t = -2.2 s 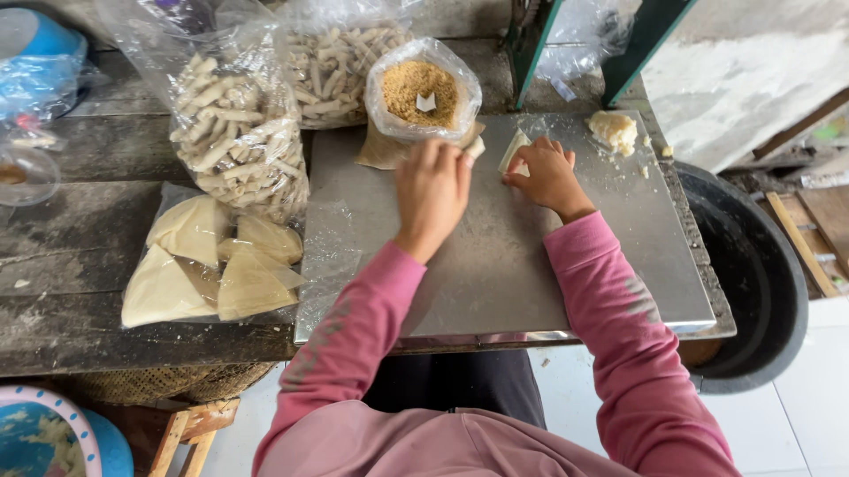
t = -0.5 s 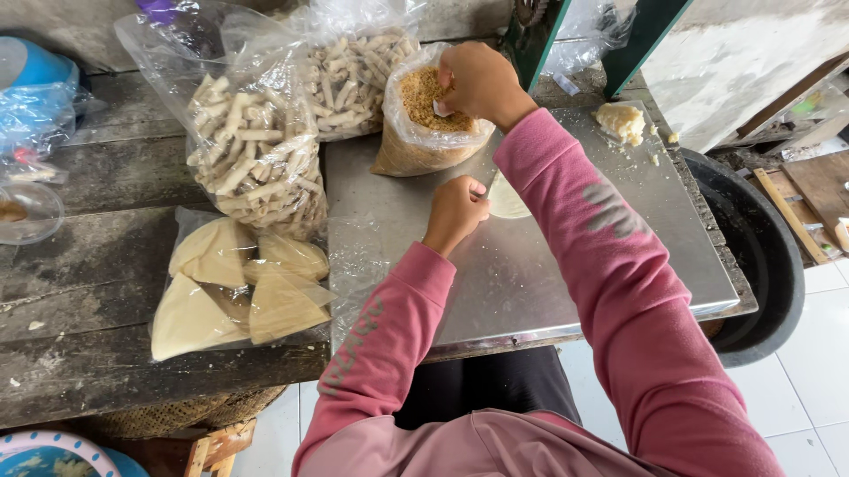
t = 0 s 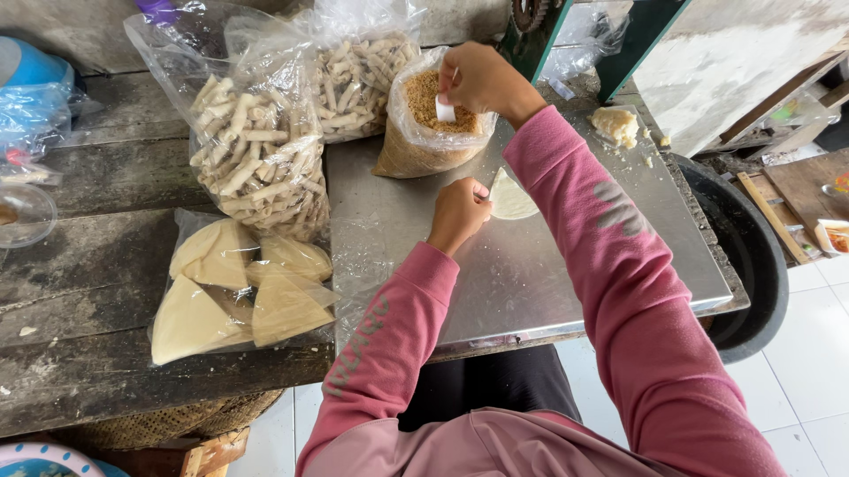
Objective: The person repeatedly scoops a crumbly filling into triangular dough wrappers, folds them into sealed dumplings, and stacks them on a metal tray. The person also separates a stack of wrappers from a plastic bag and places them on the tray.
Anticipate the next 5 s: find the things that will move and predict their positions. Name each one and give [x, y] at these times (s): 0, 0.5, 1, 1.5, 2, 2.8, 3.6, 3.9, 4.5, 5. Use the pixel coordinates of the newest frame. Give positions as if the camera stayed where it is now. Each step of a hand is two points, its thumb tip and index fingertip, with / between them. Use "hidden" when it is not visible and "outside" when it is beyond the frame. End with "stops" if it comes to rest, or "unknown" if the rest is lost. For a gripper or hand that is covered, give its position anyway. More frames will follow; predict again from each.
small white plastic scoop: [446, 110] [435, 103] [467, 101] [515, 194] [506, 210] [437, 113] stops
left hand: [489, 203]/[485, 196] [486, 203]/[485, 200] [485, 207]/[484, 206] [485, 210]/[479, 208] [486, 211]/[479, 207] [493, 204]/[489, 202] [504, 210]/[497, 197] [505, 210]/[497, 199] stops
right hand: [442, 100]/[447, 89] [437, 99]/[447, 96] [473, 90]/[481, 87] [523, 180]/[526, 181] [510, 194]/[517, 192] [473, 67]/[480, 69] [531, 209]/[537, 205] [520, 213]/[519, 201] [511, 227]/[509, 210] [509, 212]/[516, 203]

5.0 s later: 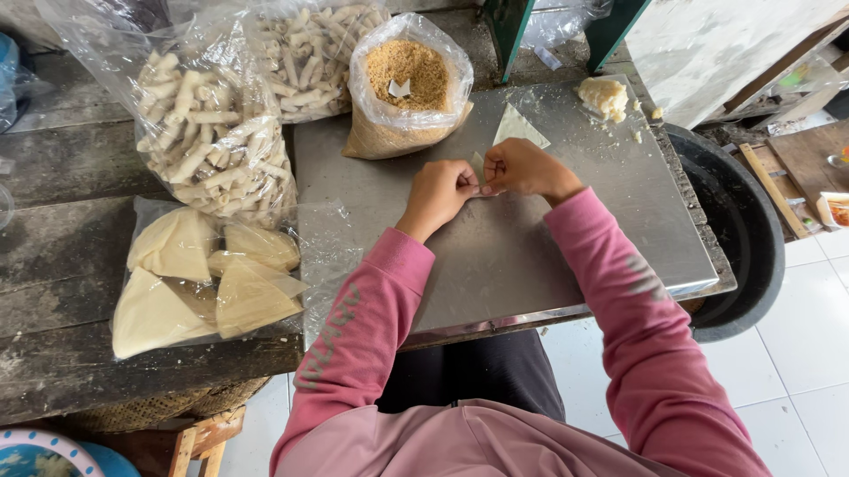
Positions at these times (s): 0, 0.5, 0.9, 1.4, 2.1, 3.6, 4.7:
triangular dough wrapper: [479, 175] [481, 171] [480, 169] [480, 171] [478, 176] [115, 15] hidden
triangular dough wrapper: [517, 129] [517, 129] [517, 129] [517, 129] [517, 129] [454, 167] [469, 182]
small white plastic scoop: [399, 89] [399, 89] [399, 89] [399, 89] [399, 89] [399, 89] [390, 64]
left hand: [481, 188]/[472, 185] [481, 183]/[469, 182] [480, 183]/[473, 180] [477, 177]/[471, 173] [474, 178]/[466, 176] [107, 10]/[73, 5] [468, 189]/[446, 183]
right hand: [486, 192]/[494, 182] [487, 181]/[496, 177] [488, 186]/[493, 177] [487, 179]/[492, 169] [482, 179]/[487, 171] [467, 169]/[460, 166] [389, 49]/[396, 39]

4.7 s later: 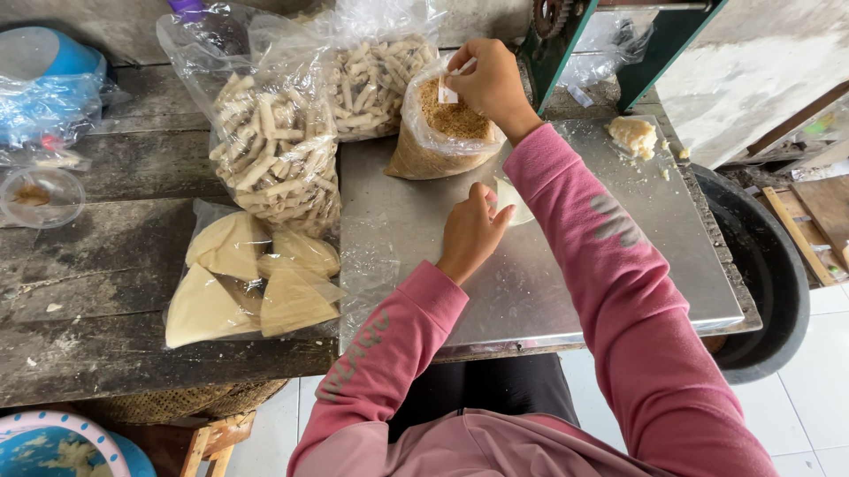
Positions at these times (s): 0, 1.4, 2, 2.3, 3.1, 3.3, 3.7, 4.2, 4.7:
small white plastic scoop: [448, 91] [508, 206] [516, 210] [511, 202] [521, 88] [458, 91] [460, 106] stops
left hand: [511, 209]/[491, 202] [488, 215]/[484, 205] [488, 215]/[484, 203] [490, 216]/[485, 204] [494, 202]/[489, 203] [494, 204]/[493, 199] [504, 211]/[496, 201] [505, 212]/[498, 207] [510, 227]/[505, 219]
right hand: [448, 78]/[456, 70] [518, 194]/[520, 193] [531, 201]/[534, 198] [520, 192]/[522, 191] [539, 85]/[547, 85] [483, 83]/[476, 77] [530, 206]/[540, 194] [533, 211]/[539, 208] [520, 217]/[518, 197]

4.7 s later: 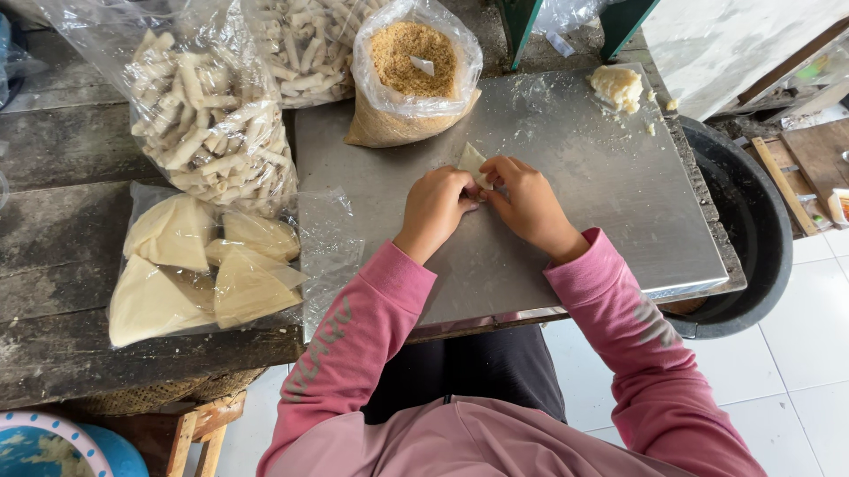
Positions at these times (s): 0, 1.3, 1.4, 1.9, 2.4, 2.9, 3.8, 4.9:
triangular dough wrapper: [475, 168] [490, 169] [487, 166] [468, 173] [470, 164] [470, 159] [451, 155] [455, 147]
left hand: [479, 203]/[474, 194] [492, 192]/[480, 184] [486, 182]/[475, 180] [466, 182]/[462, 177] [467, 177]/[461, 171] [466, 168]/[460, 166] [451, 162]/[450, 152] [448, 162]/[443, 154]
right hand: [489, 192]/[487, 170] [492, 189]/[500, 180] [488, 188]/[497, 179] [477, 186]/[481, 176] [478, 182]/[482, 171] [476, 171]/[479, 162] [484, 168]/[460, 142] [513, 164]/[472, 141]

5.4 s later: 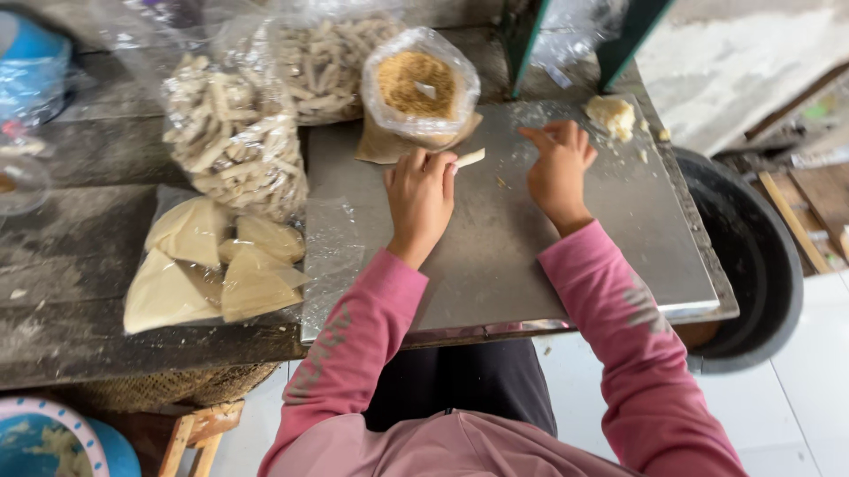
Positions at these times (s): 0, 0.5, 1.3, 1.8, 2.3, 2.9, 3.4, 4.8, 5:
clear plastic bag of wrappers: [215, 262] [215, 262] [193, 263] [200, 253] [204, 253] [211, 249] [218, 261] stops
stack of triangular wrappers: hidden hidden hidden hidden hidden [250, 247] [345, 220] [458, 181] [458, 179]
left hand: [450, 165]/[447, 160] [181, 33]/[151, 17] [240, 306]/[239, 302] [237, 304]/[233, 300] [228, 308]/[226, 304] [228, 311]/[224, 306] [235, 254]/[231, 223] [402, 164]/[482, 171] [415, 162]/[480, 168]
right hand: [549, 159]/[521, 133] [528, 160]/[509, 145] [288, 274]/[271, 257] [259, 276]/[248, 261] [266, 287]/[273, 286] [264, 291]/[259, 278] [359, 211]/[356, 186] [466, 195]/[465, 182] [467, 190]/[467, 183]

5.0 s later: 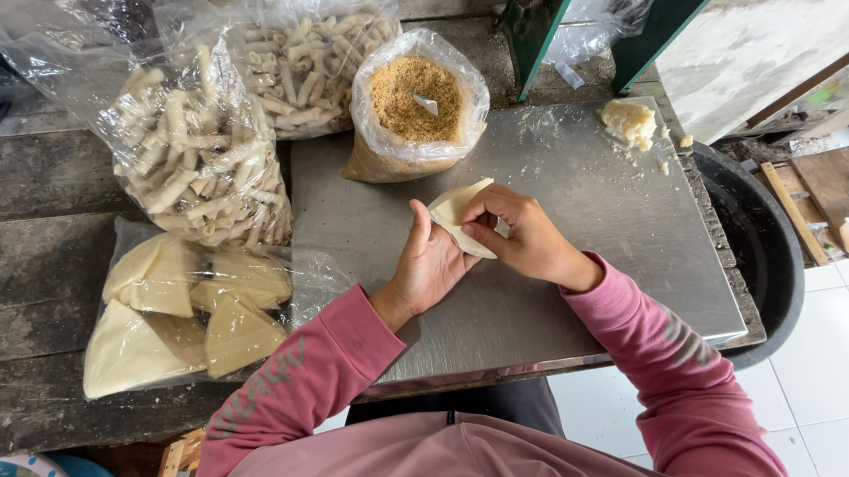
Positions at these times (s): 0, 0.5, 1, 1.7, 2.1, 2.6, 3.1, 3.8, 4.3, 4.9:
stack of triangular wrappers: [459, 216] [455, 231] [466, 228] [468, 227] [461, 229] [461, 224] [466, 227] [468, 231] [468, 238] [471, 227]
triangular dough wrapper: hidden [472, 213] [542, 134] [532, 161] stops
triangular dough wrapper: hidden hidden hidden hidden [457, 222] [578, 112] [538, 145] [536, 162] stops
triangular dough wrapper: hidden hidden hidden hidden hidden hidden hidden [475, 224] [480, 213] [547, 139]
left hand: [408, 200]/[482, 197] [471, 234]/[482, 214] [465, 226]/[476, 219] [412, 207]/[477, 205] [406, 210]/[481, 205] [457, 226]/[470, 214] [463, 227]/[476, 219] [415, 209]/[480, 208] [459, 222]/[475, 209] [467, 236]/[470, 207]
right hand: [470, 230]/[470, 222] [479, 228]/[468, 217] [548, 144]/[535, 137] [491, 221]/[489, 185] [464, 234]/[461, 225] [578, 118]/[569, 112] [557, 162]/[535, 157] [473, 233]/[481, 206] [485, 206]/[482, 201] [549, 155]/[544, 151]

